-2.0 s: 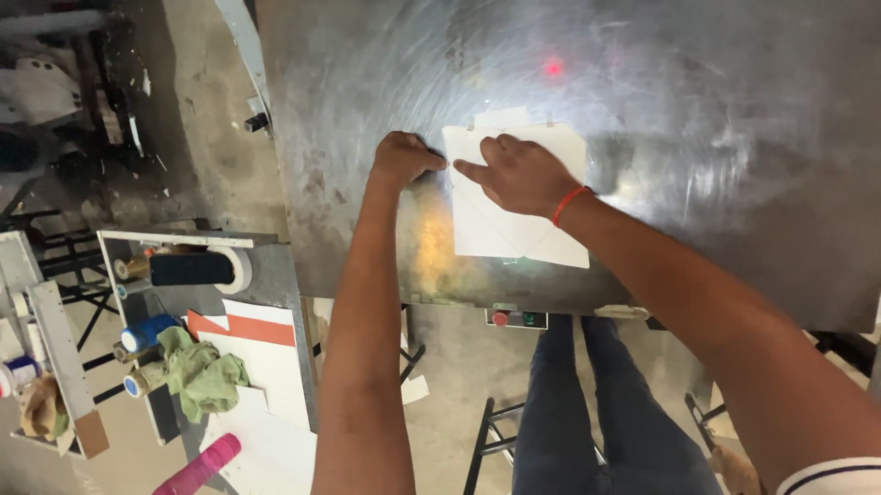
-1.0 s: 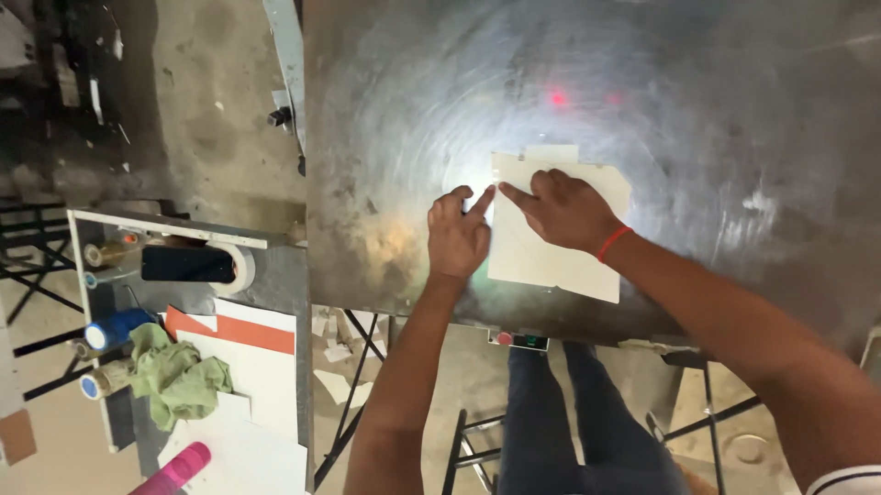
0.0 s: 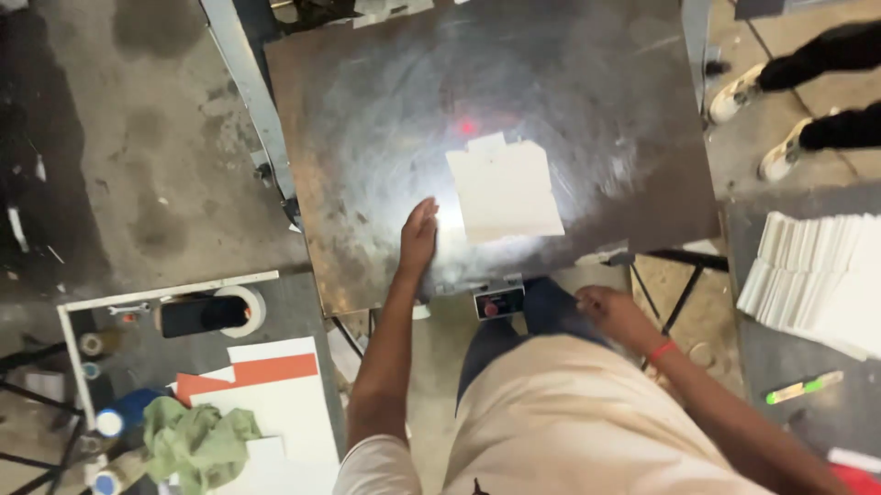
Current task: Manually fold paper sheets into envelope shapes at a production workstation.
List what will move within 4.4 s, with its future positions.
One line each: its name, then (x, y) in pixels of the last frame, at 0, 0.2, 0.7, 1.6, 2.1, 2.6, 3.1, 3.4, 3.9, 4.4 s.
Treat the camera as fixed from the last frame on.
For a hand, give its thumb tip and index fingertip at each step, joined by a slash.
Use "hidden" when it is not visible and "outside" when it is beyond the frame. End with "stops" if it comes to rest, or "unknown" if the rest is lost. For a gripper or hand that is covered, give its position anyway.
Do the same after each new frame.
white die-cut envelope blank: (505, 193) (505, 193) (505, 193) (514, 168) (511, 165) (511, 167) (511, 162) (508, 168) (506, 164) (505, 156)
left hand: (434, 212)/(437, 195) (443, 299)/(450, 302) (464, 226)/(472, 224) (473, 204)/(470, 205) (466, 169)/(462, 168) (469, 172)/(463, 174) (469, 168)/(463, 172) (476, 168)/(471, 170) (480, 164)/(473, 171) (481, 156)/(477, 160)
right hand: (579, 302)/(577, 292) (585, 286)/(582, 278) (572, 200)/(574, 201) (565, 196)/(569, 203) (561, 201)/(568, 204) (560, 198)/(569, 202) (552, 139)/(558, 139) (542, 140)/(542, 128) (521, 127)/(496, 120) (519, 119)/(496, 121)

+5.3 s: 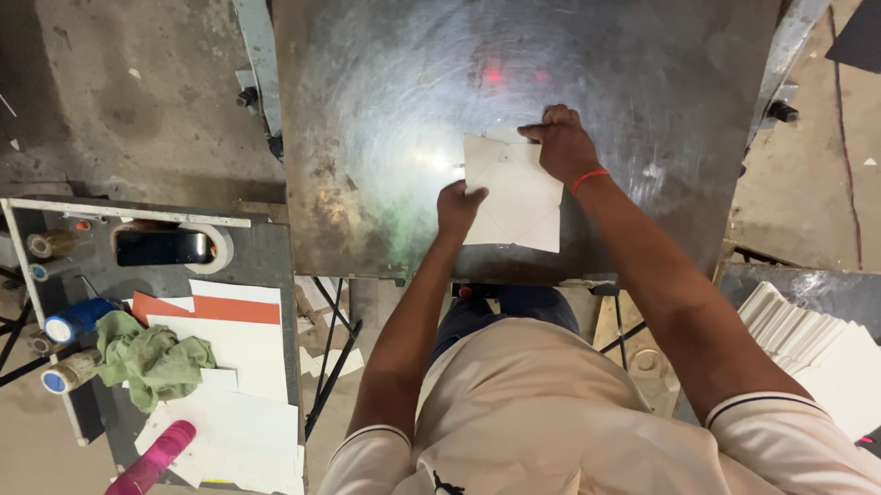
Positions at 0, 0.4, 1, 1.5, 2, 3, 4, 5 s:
white die-cut envelope blank: (512, 193) (517, 183) (524, 179) (525, 178) (524, 179) (551, 159) (567, 135) (615, 269)
left hand: (486, 190)/(483, 188) (477, 227)/(477, 237) (484, 228)/(483, 233) (483, 229)/(484, 232) (482, 229)/(484, 231) (505, 190)/(505, 206) (524, 226)/(528, 220) (570, 382)/(573, 363)
right hand: (551, 141)/(525, 132) (583, 221)/(580, 223) (562, 228)/(571, 240) (550, 228)/(558, 232) (548, 231)/(559, 240) (608, 171)/(615, 175) (648, 182)/(655, 178) (638, 414)/(640, 406)

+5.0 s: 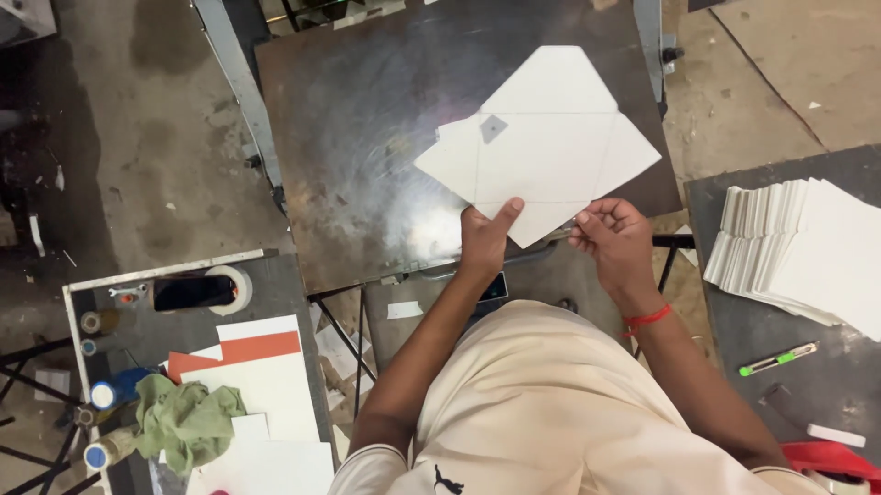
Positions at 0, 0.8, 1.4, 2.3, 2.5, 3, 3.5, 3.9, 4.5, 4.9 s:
white die-cut envelope blank: (542, 148) (727, 234) (824, 346) (834, 366) stops
left hand: (520, 202)/(521, 195) (717, 264)/(713, 256) (829, 343)/(816, 336) (691, 363)/(712, 360) (612, 317)/(632, 305) (406, 269)/(409, 263) (399, 202)/(403, 198) (423, 177)/(419, 172) (425, 181)/(431, 180) (425, 178)/(433, 175)
right hand: (586, 213)/(589, 210) (787, 334)/(774, 332) (744, 420)/(740, 433) (739, 347)/(695, 346) (670, 288)/(633, 297) (503, 243)/(500, 251) (484, 172)/(482, 175) (463, 144)/(462, 151) (464, 149)/(462, 155) (462, 154)/(465, 157)

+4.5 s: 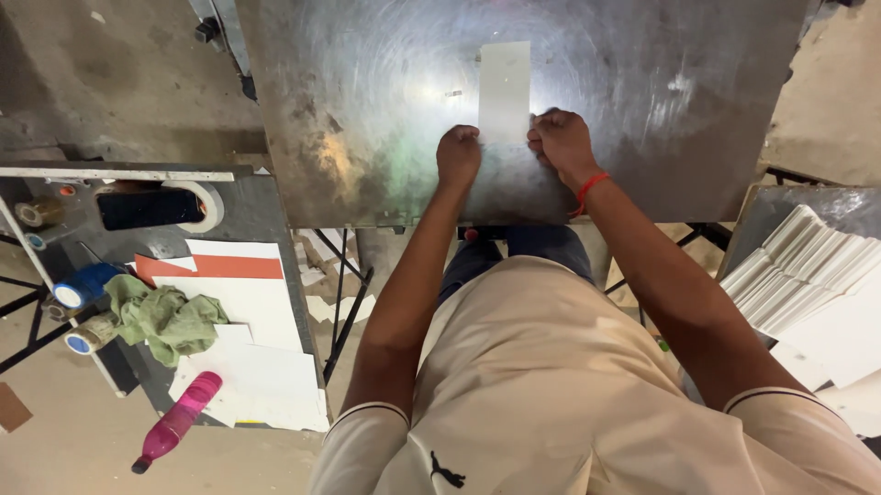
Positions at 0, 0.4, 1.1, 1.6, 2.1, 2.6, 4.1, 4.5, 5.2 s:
small white rectangular paper card: (504, 92) (510, 87) (510, 86) (510, 86) (510, 87) (511, 88) (499, 44) (497, 42) (706, 0)
left hand: (468, 137)/(476, 133) (469, 133)/(481, 128) (473, 134)/(480, 125) (475, 135)/(482, 127) (474, 138)/(480, 127) (474, 138)/(480, 127) (459, 54)/(452, 51) (453, 58)/(446, 44) (443, 55)/(429, 55)
right hand: (537, 120)/(531, 126) (530, 121)/(534, 128) (518, 126)/(527, 133) (519, 127)/(529, 130) (519, 131)/(526, 131) (518, 130)/(526, 130) (532, 18)/(534, 27) (523, 15)/(530, 26) outside/(743, 27)

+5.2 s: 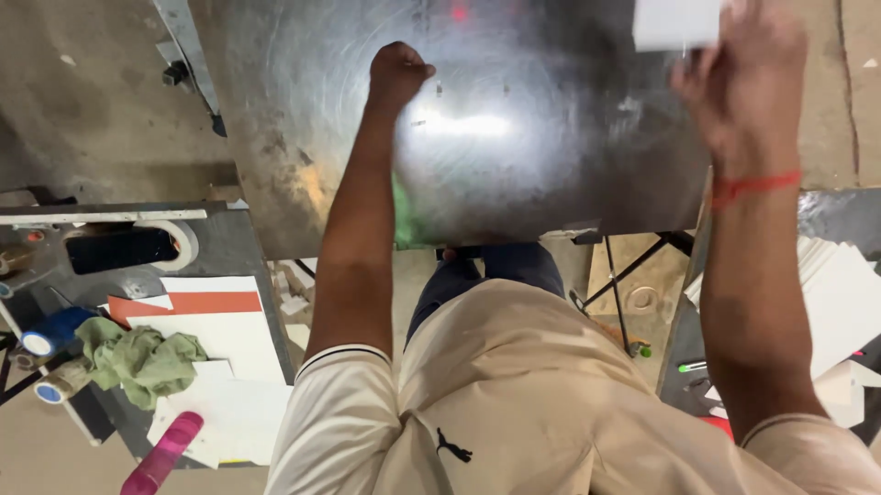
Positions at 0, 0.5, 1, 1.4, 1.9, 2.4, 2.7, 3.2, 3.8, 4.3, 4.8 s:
small white rectangular paper card: (677, 22) (537, 215) (499, 271) (547, 336) (644, 403) outside outside outside (626, 462) (644, 490) outside
left hand: (429, 73)/(416, 72) (455, 227)/(461, 221) (425, 289)/(427, 275) (464, 322)/(465, 317) (553, 401)/(556, 385) outside outside outside (627, 481)/(628, 448) outside/(640, 480) (635, 494)/(638, 476)
right hand: (720, 20)/(713, 47) (580, 250)/(575, 258) (545, 307)/(541, 312) (592, 375)/(586, 374) (676, 435)/(666, 430) outside outside outside outside outside outside

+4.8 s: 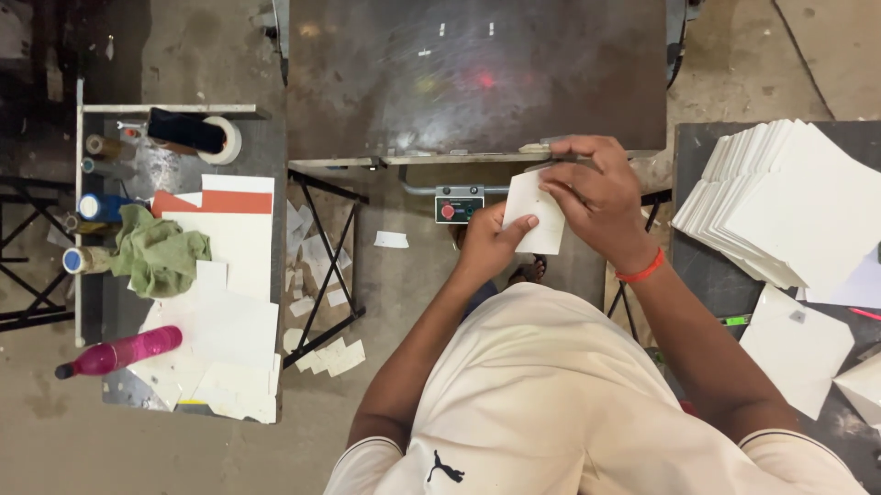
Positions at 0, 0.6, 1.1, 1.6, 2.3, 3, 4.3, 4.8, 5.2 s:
small white rectangular paper card: (534, 213) (465, 174) (375, 171) (341, 180) (342, 195) (333, 209) (352, 324) (311, 378) (311, 378)
left hand: (534, 219)/(538, 210) (450, 175)/(464, 166) (385, 176)/(404, 178) (346, 187)/(362, 182) (359, 203)/(376, 202) (342, 202)/(366, 211) (357, 336)/(357, 339) (365, 363)/(348, 364) (421, 170)/(420, 170)
right hand: (545, 182)/(551, 168) (544, 169)/(535, 172) (394, 206)/(402, 200) (365, 182)/(368, 177) (363, 192)/(356, 180) (359, 203)/(352, 198) (438, 218)/(439, 212) (464, 231)/(475, 225) (471, 208)/(481, 209)

